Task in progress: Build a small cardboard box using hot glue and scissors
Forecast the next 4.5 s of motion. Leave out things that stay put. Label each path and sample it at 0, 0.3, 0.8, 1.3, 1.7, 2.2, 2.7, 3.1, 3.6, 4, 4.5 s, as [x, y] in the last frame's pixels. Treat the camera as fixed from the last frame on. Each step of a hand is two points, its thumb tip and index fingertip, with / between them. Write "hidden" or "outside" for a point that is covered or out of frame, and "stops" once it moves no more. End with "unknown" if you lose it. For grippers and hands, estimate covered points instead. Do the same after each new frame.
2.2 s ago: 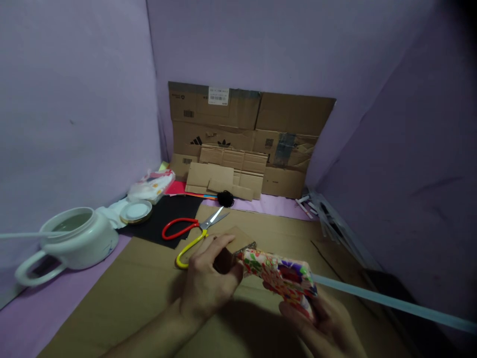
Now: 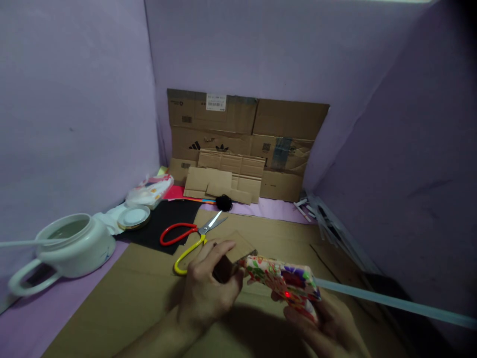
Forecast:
floral hot glue gun: [286, 279] [288, 276] [291, 272] [302, 246] [261, 235] [261, 240] stops
small cardboard box: [234, 255] [232, 254] [231, 255] [239, 262] [249, 276] [255, 283] [257, 290] stops
left hand: [238, 265]/[236, 245] [236, 266]/[235, 247] [233, 266]/[233, 245] [237, 269]/[235, 245] [247, 290]/[245, 260] [252, 292]/[250, 262] [254, 295]/[255, 270] [255, 295]/[255, 269] [251, 296]/[256, 268] [249, 295]/[253, 270] [248, 292]/[252, 269]
right hand: [286, 307]/[274, 291] [287, 301]/[278, 289] [287, 295]/[280, 288] [296, 263]/[288, 253] [263, 243]/[260, 245] [261, 313]/[255, 252] [260, 297]/[259, 270] [259, 298]/[259, 270] [260, 301]/[258, 270] stops

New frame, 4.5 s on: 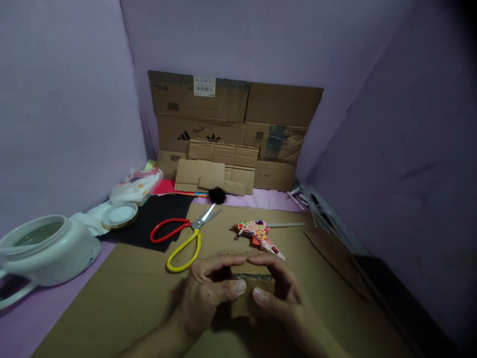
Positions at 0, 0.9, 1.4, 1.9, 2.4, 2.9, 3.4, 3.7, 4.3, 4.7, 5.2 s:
small cardboard box: [252, 286] [249, 278] [242, 273] [241, 272] [248, 268] [246, 268] [241, 267] [241, 270] [247, 262] [246, 257] [249, 264]
left hand: [245, 286]/[248, 261] [246, 279]/[242, 252] [242, 260]/[243, 254] [240, 260]/[241, 255] [233, 254]/[245, 248] [234, 260]/[242, 253] [224, 275]/[238, 239] [223, 278]/[242, 240] [250, 274]/[237, 240] [251, 282]/[236, 239] [250, 268]/[244, 246]
right hand: [255, 292]/[253, 265] [257, 310]/[249, 248] [265, 318]/[244, 242] [248, 297]/[251, 245] [255, 286]/[262, 268] [252, 289]/[261, 272] [251, 290]/[261, 262] [253, 298]/[260, 284] [257, 272]/[266, 270] [261, 274]/[272, 277] [247, 295]/[262, 243]

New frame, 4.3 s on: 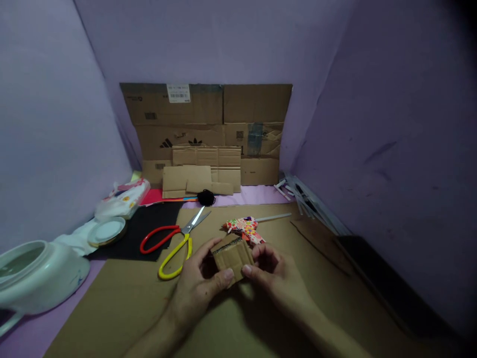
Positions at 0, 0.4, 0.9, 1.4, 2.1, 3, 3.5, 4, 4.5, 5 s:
small cardboard box: [233, 260] [232, 255] [233, 261] [242, 268] [233, 261] [229, 278] [224, 253] [241, 262] [239, 273] [239, 271]
left hand: [235, 270]/[224, 240] [236, 277]/[223, 239] [233, 264]/[230, 245] [232, 281]/[229, 240] [231, 274]/[214, 235] [231, 288]/[230, 238] [203, 239]/[233, 248] [215, 246]/[227, 244] [232, 282]/[229, 242] [235, 295]/[236, 261]
right hand: [243, 268]/[252, 264] [247, 269]/[257, 270] [232, 290]/[243, 239] [247, 286]/[238, 247] [237, 292]/[238, 234] [239, 294]/[230, 264] [237, 302]/[240, 237] [243, 282]/[246, 250] [240, 299]/[237, 264] [243, 304]/[246, 279]

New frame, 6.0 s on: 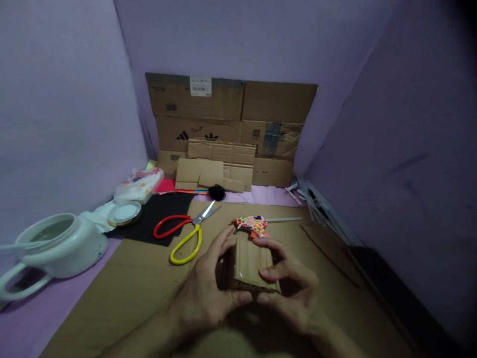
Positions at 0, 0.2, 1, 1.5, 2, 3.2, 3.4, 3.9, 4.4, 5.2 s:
small cardboard box: [254, 267] [253, 269] [252, 274] [251, 267] [244, 261] [246, 264] [247, 263] [245, 263] [253, 271] [255, 274]
left hand: [252, 299]/[239, 232] [251, 303]/[241, 233] [250, 304]/[255, 258] [248, 298]/[249, 266] [244, 283]/[242, 262] [244, 282]/[244, 271] [243, 281]/[244, 270] [243, 281]/[244, 268] [249, 277]/[251, 259] [251, 282]/[259, 259]
right hand: [263, 298]/[265, 281] [262, 299]/[263, 284] [259, 300]/[260, 287] [254, 297]/[258, 284] [251, 286]/[254, 276] [249, 285]/[252, 280] [250, 283]/[253, 279] [247, 290]/[251, 273] [256, 283]/[258, 265] [258, 282]/[261, 266]

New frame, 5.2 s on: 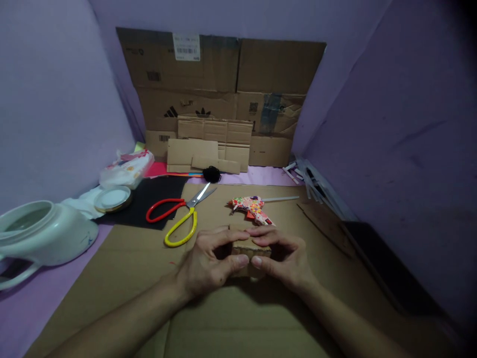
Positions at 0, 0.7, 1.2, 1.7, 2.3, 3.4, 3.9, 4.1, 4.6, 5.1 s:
left hand: [247, 260]/[254, 239] [248, 253]/[254, 238] [248, 250]/[251, 236] [249, 251]/[253, 236] [250, 253]/[253, 234] [249, 255]/[253, 235] stops

